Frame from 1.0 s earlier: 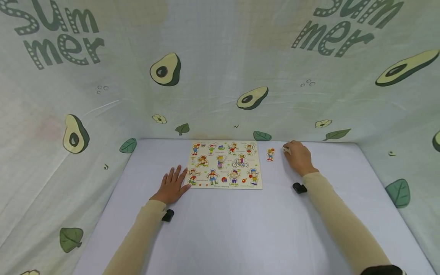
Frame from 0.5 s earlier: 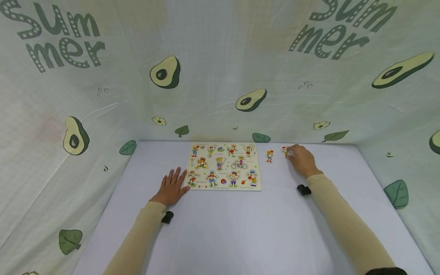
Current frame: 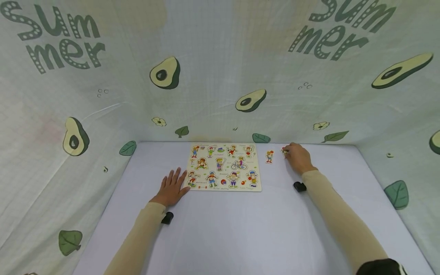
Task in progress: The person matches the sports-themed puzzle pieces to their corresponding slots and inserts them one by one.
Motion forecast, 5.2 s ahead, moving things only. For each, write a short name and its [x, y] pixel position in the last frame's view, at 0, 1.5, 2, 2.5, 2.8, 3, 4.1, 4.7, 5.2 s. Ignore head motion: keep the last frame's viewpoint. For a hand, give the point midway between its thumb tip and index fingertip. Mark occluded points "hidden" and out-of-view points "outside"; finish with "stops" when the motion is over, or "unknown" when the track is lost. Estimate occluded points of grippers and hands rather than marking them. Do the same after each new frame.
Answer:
puzzle piece of a child in green: [285, 152] [250, 152] [231, 156] [219, 155] [215, 154] [213, 152] stops
right hand: [289, 153] [251, 153] [231, 157] [218, 155] [214, 154] [213, 154] [209, 151] [211, 154] [243, 148]

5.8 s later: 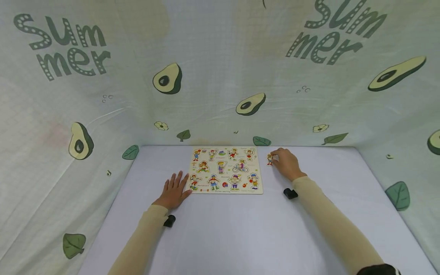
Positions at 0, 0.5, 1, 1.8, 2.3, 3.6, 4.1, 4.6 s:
puzzle piece of an orange-haired child in blue shorts: [270, 160] [270, 160] [270, 160] [249, 156] [229, 156] [197, 155] stops
right hand: [275, 159] [272, 161] [273, 161] [250, 155] [227, 156] [195, 156] stops

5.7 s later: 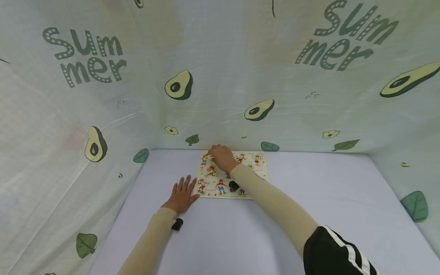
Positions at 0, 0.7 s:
right hand: [210, 159] [230, 166]

